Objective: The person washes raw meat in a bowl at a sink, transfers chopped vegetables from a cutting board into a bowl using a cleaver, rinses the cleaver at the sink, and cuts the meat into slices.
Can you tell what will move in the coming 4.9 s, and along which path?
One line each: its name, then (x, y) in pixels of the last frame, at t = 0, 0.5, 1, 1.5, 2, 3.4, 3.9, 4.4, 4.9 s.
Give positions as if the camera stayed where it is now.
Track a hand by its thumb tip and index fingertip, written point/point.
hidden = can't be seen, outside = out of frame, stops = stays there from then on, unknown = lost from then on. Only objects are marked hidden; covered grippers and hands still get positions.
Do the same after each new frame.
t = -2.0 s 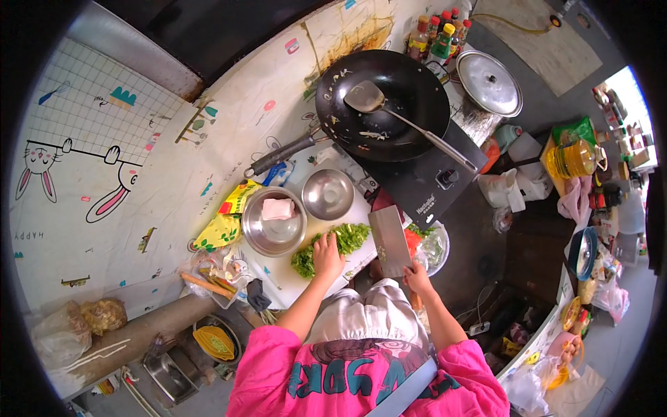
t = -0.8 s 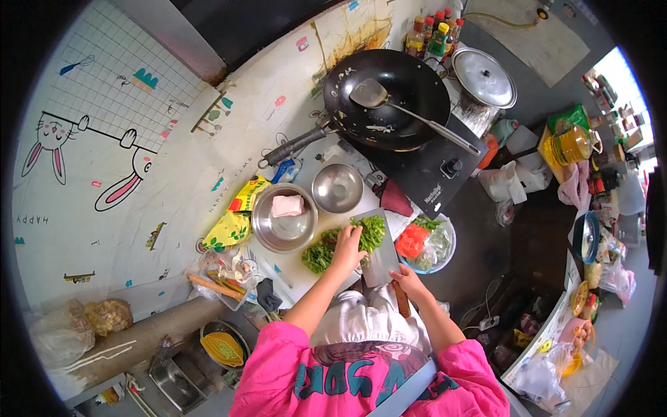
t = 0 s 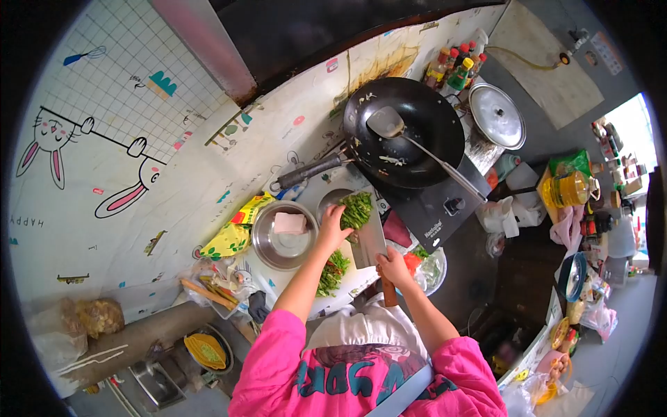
cleaver with wooden handle: (369, 238) (373, 232) (381, 242) (385, 266) (371, 273) (357, 273) (361, 241) (367, 244) (375, 252)
chopped green peppers: (355, 211) (337, 208) (342, 212) (342, 212) (329, 269) (347, 242) (348, 213) stops
left hand: (351, 229)/(343, 206) (358, 224)/(359, 204) (336, 232)/(345, 219) (329, 258)/(334, 245) (329, 292)/(315, 269) (338, 269)/(331, 237) (342, 230)/(336, 205) (338, 223)/(333, 206) (344, 231)/(344, 216)
right hand: (377, 255)/(376, 256) (382, 253)/(382, 257) (389, 267)/(387, 263) (393, 289)/(391, 286) (379, 294)/(378, 292) (369, 289)/(367, 289) (369, 254)/(367, 255) (379, 257)/(379, 259) (388, 270)/(389, 273)

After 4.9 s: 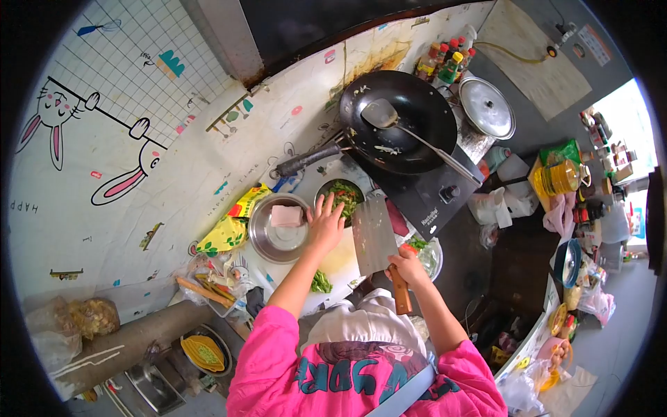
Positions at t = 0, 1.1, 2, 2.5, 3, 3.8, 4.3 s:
cleaver with wooden handle: (375, 238) (375, 266) (343, 270) (344, 279) (325, 284) (356, 263) (363, 222)
left hand: (343, 220)/(342, 205) (338, 254)/(328, 235) (318, 270)/(308, 249) (315, 288)/(306, 262) (314, 290)/(305, 267) (339, 266)/(336, 244) (361, 234)/(359, 214)
right hand: (389, 256)/(390, 259) (389, 289)/(386, 287) (361, 289)/(360, 288) (356, 299)/(355, 300) (334, 302)/(333, 305) (367, 285)/(362, 285) (364, 247)/(362, 245)

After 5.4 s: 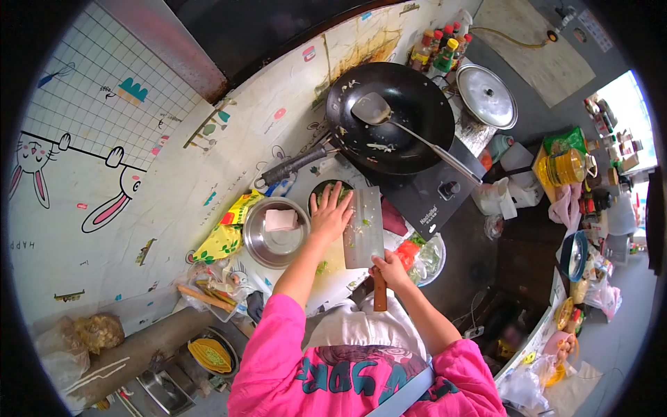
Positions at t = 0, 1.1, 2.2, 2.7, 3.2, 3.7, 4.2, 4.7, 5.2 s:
cleaver with wooden handle: (364, 230) (372, 245) (354, 271) (328, 286) (350, 270) (360, 239) (385, 258) (373, 253) (328, 274)
left hand: (350, 210)/(351, 192) (323, 235)/(321, 218) (300, 289)/(292, 277) (306, 287)/(303, 275) (333, 268)/(334, 252) (334, 214)/(335, 205) (329, 230)/(330, 211) (310, 294)/(308, 276) (296, 307)/(283, 292)
right hand: (373, 257)/(370, 256) (382, 270)/(378, 265) (366, 293)/(364, 292) (346, 304)/(344, 302) (366, 291)/(363, 289) (376, 262)/(372, 261) (396, 280)/(393, 277) (378, 275)/(379, 273) (343, 293)/(347, 292)

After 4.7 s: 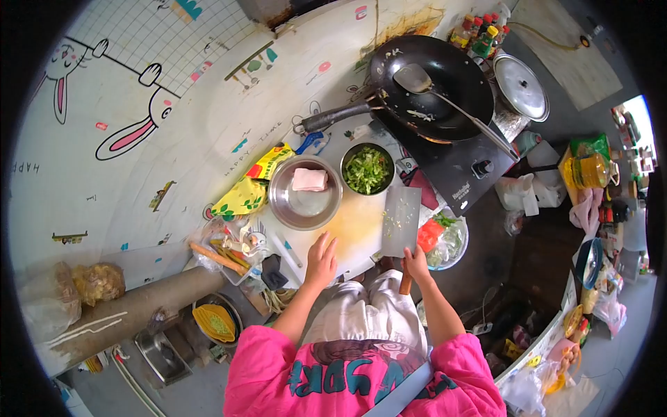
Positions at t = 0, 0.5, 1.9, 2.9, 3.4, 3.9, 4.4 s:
cleaver with wooden handle: (401, 224) (352, 242) (250, 388) (189, 410) (160, 390) (145, 371) (141, 367)
left hand: (334, 259)/(334, 239) (315, 274)/(304, 256) (241, 408)/(243, 393) outside/(199, 416) (167, 405)/(167, 395) (131, 375)/(125, 371) (122, 363)/(116, 359)
right hand: (405, 248)/(406, 246) (367, 263)/(370, 263) (270, 396)/(271, 393) (201, 415)/(199, 411) (171, 397)/(170, 392) (154, 380)/(154, 375) (148, 376)/(149, 373)

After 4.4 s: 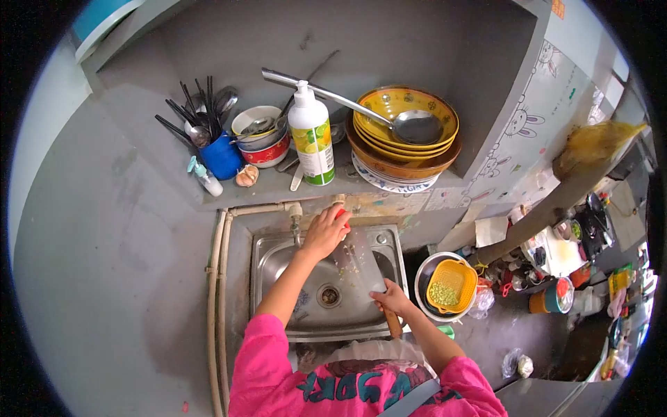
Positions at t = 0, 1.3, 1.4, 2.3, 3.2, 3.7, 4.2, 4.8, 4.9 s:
cleaver with wooden handle: (361, 270) (335, 260) (345, 262) (345, 264) (347, 264) (347, 262) (339, 262) stops
left hand: (347, 230)/(349, 213) (367, 277)/(354, 255) (355, 279)/(339, 260) (365, 286)/(359, 263) (350, 250)/(338, 230) (338, 237)/(334, 237) (338, 263)/(337, 261) (333, 265)/(334, 263) (329, 270)/(331, 269)
right hand: (371, 293)/(373, 288) (355, 289)/(357, 281) (357, 291)/(359, 282) (366, 277)/(362, 284) (362, 273)/(361, 280) (360, 275)/(364, 280) (366, 288)/(361, 279) (375, 281)/(375, 271) (374, 278)/(371, 268)

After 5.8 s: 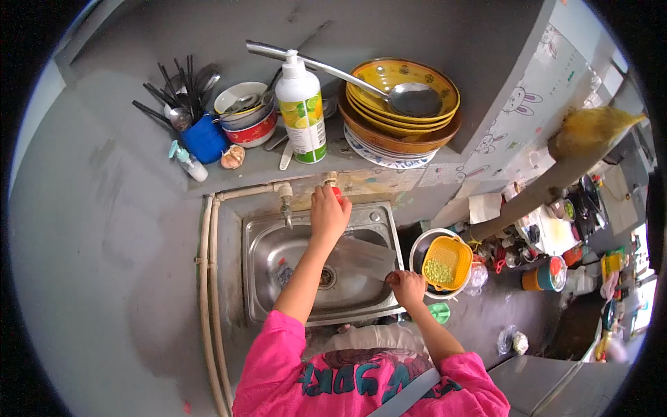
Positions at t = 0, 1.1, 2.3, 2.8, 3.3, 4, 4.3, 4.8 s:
cleaver with wooden handle: (366, 259) (392, 290) (529, 330) (551, 288) (569, 278) (585, 255) (583, 237) (580, 221)
left hand: (344, 199)/(329, 187) (347, 284)/(338, 271) (519, 325)/(518, 327) (541, 285)/(540, 287) (562, 276)/(562, 276) (581, 255)/(581, 257) (578, 236)/(577, 239) (576, 218)/(575, 221)
right hand: (393, 284)/(396, 274) (394, 321)/(398, 319) (521, 366)/(527, 362) (551, 322)/(557, 317) (569, 308)/(573, 303) (587, 278)/(588, 277) (588, 258)/(589, 256) (586, 240)/(587, 238)

